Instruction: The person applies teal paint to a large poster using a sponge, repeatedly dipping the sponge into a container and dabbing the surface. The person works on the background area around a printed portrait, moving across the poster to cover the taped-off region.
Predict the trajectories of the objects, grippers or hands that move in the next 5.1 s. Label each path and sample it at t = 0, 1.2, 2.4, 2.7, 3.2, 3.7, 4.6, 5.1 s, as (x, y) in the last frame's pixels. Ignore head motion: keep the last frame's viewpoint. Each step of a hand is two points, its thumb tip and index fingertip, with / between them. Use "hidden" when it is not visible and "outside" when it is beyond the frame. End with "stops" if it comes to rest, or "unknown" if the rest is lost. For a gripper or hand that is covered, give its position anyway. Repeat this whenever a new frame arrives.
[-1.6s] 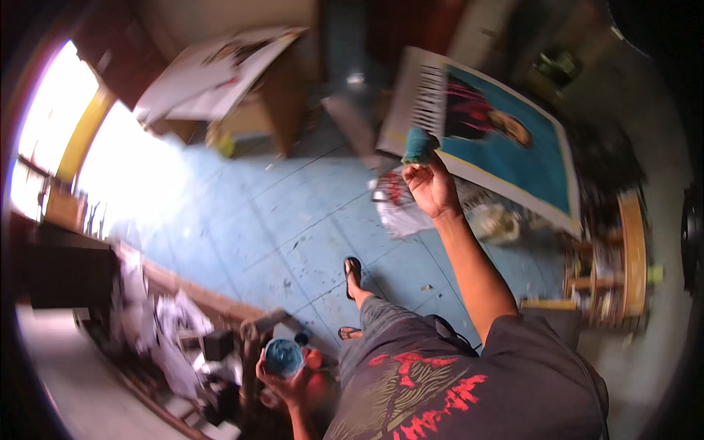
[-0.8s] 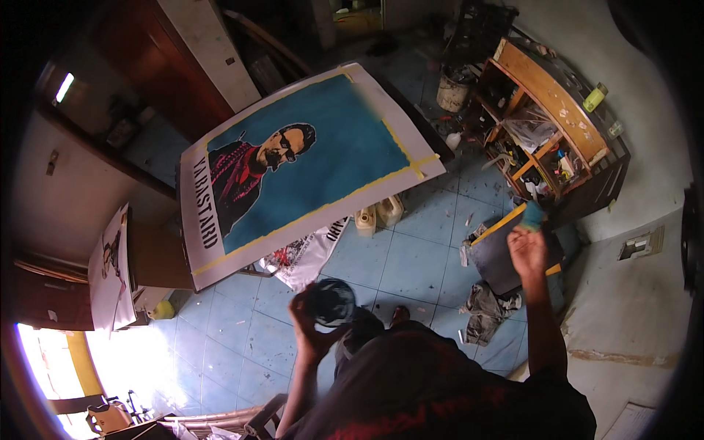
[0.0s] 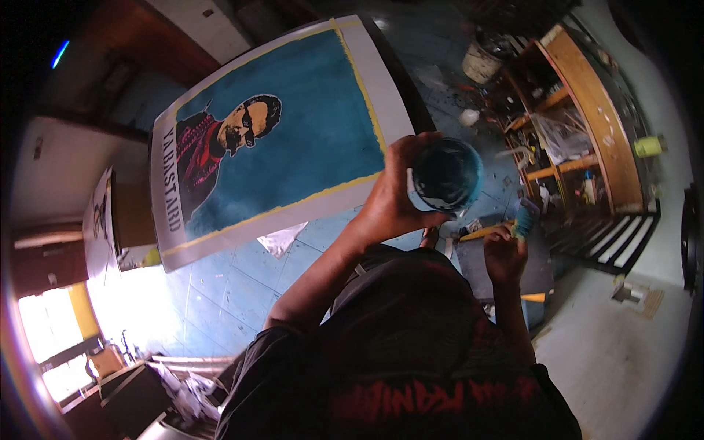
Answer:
round tub of teal paint: (445, 176) (404, 179) (578, 56) (602, 70) stops
paint-stained yellow sponge: (525, 219) (446, 127) (577, 116) (584, 132) (585, 125) (529, 68) (450, 33) (443, 31)
left hand: (447, 221)/(427, 141) (423, 198)/(375, 175) (571, 75)/(558, 40) (597, 89)/(591, 57) (600, 97)/(595, 67) (445, 83)/(435, 79) (355, 173)/(348, 173) (352, 187)/(347, 188)
right hand: (524, 235)/(516, 226) (454, 131)/(449, 138) (578, 118)/(571, 116) (591, 136)/(584, 132) (589, 129)/(583, 124) (533, 71)/(534, 74) (457, 29)/(456, 36) (450, 27)/(448, 34)

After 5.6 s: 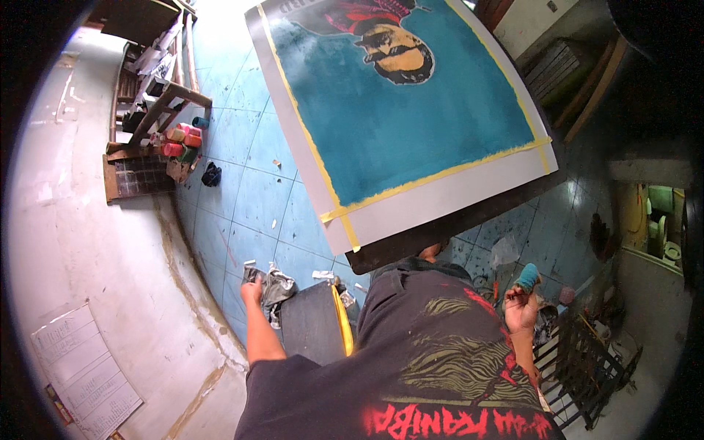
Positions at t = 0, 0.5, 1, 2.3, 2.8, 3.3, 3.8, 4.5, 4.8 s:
round tub of teal paint: outside outside outside outside (530, 366) (475, 289) (462, 242) (340, 295) (324, 292)
paint-stained yellow sponge: (527, 278) (512, 305) (500, 370) outside (535, 390) (539, 273) (507, 195) (377, 163) (376, 142)
left hand: (257, 282)/(255, 285) (274, 297)/(265, 292) (359, 288)/(353, 283) outside (500, 361)/(530, 330) (461, 298)/(456, 254) (465, 257)/(427, 230) (375, 302)/(324, 295) (360, 303)/(310, 295)
right hand: (532, 287)/(524, 283) (513, 316)/(507, 312) (491, 380)/(491, 375) outside (531, 400)/(537, 390) (548, 286)/(546, 271) (516, 199)/(508, 194) (383, 158)/(385, 157) (382, 140)/(380, 136)

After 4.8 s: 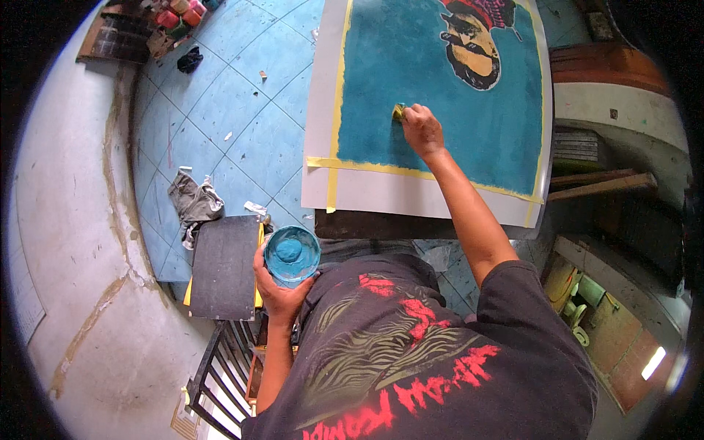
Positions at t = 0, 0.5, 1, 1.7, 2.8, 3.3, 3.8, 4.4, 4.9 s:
round tub of teal paint: (292, 254) (321, 252) (319, 254) (316, 254) (314, 256) (311, 257) (321, 253) (414, 183) (442, 185)
paint-stained yellow sponge: (399, 113) (392, 105) (385, 114) (381, 132) (403, 117) (400, 125) (403, 109) (403, 169) (447, 160)
left hand: (317, 274)/(263, 245) (338, 274)/(280, 249) (335, 275)/(277, 252) (333, 273)/(275, 250) (332, 274)/(272, 254) (329, 275)/(270, 255) (334, 273)/(276, 250) (397, 203)/(356, 161) (412, 203)/(377, 159)
right hand: (406, 115)/(406, 111) (391, 111)/(390, 112) (389, 113)/(391, 109) (390, 131)/(393, 132) (409, 124)/(410, 124) (410, 122)/(410, 119) (410, 109)/(410, 109) (419, 178)/(418, 165) (459, 160)/(447, 157)

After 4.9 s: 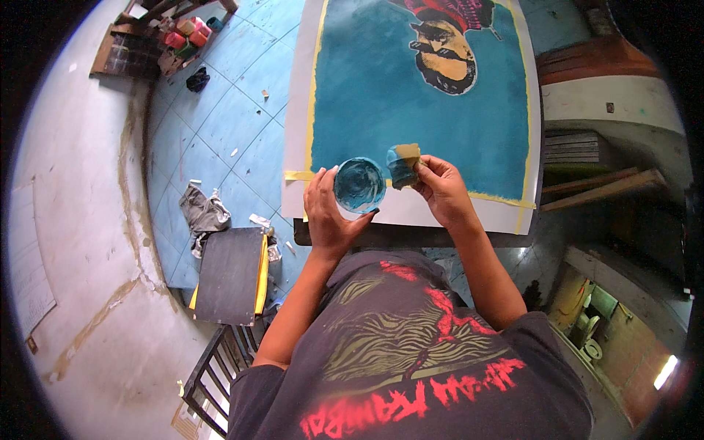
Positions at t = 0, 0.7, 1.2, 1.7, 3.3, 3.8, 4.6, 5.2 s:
round tub of teal paint: (359, 185) (332, 211) (314, 222) (303, 231) (303, 239) (308, 237) (301, 239) (296, 240)
paint-stained yellow sponge: (404, 165) (417, 125) (389, 111) (387, 70) (428, 149) (392, 147) (381, 109) (363, 96)
left hand: (374, 210)/(335, 169) (349, 232)/(305, 198) (335, 241)/(287, 212) (326, 248)/(276, 222) (327, 257)/(274, 230) (330, 255)/(279, 227) unknown
right hand: (415, 164)/(404, 162) (423, 128)/(424, 123) (394, 114)/(395, 112) (391, 68)/(393, 67) (431, 159)/(431, 154) (400, 152)/(401, 153) (387, 106)/(387, 108) (370, 101)/(370, 99)

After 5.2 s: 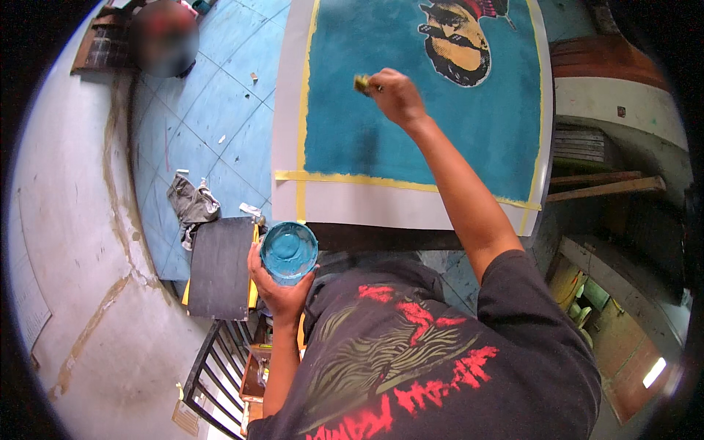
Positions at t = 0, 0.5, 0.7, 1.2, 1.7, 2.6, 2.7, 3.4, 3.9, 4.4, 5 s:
paint-stained yellow sponge: (362, 84) (367, 113) (366, 120) (351, 129) (355, 116) (382, 101) (380, 114) (385, 80) (400, 85) (399, 82) (389, 123)
right hand: (370, 89)/(371, 87) (376, 118)/(377, 120) (375, 124)/(374, 121) (362, 127)/(362, 124) (360, 123)/(360, 120) (389, 109)/(389, 110) (389, 114)/(389, 111) (392, 78)/(394, 73) (405, 86)/(405, 85) (405, 88)/(405, 84) (397, 123)/(400, 121)

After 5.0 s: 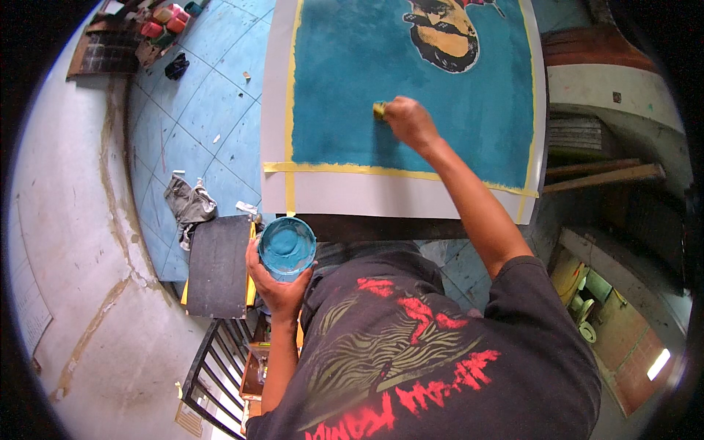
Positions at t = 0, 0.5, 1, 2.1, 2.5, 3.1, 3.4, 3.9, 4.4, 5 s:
round tub of teal paint: (287, 246) (285, 246) (285, 244) (286, 244) (280, 247) (274, 248) (275, 247) (279, 245) (277, 245) (273, 248)
paint-stained yellow sponge: (380, 111) (390, 113) (404, 114) (390, 128) (355, 133) (335, 129) (354, 129) (339, 151) (331, 152) (324, 152)
right hand: (388, 111)/(390, 109) (397, 112)/(395, 107) (412, 122)/(411, 123) (398, 129)/(398, 128) (363, 135)/(363, 134) (344, 131)/(348, 129) (357, 131)/(360, 130) (350, 155)/(350, 156) (345, 154)/(347, 156) (335, 155)/(338, 156)

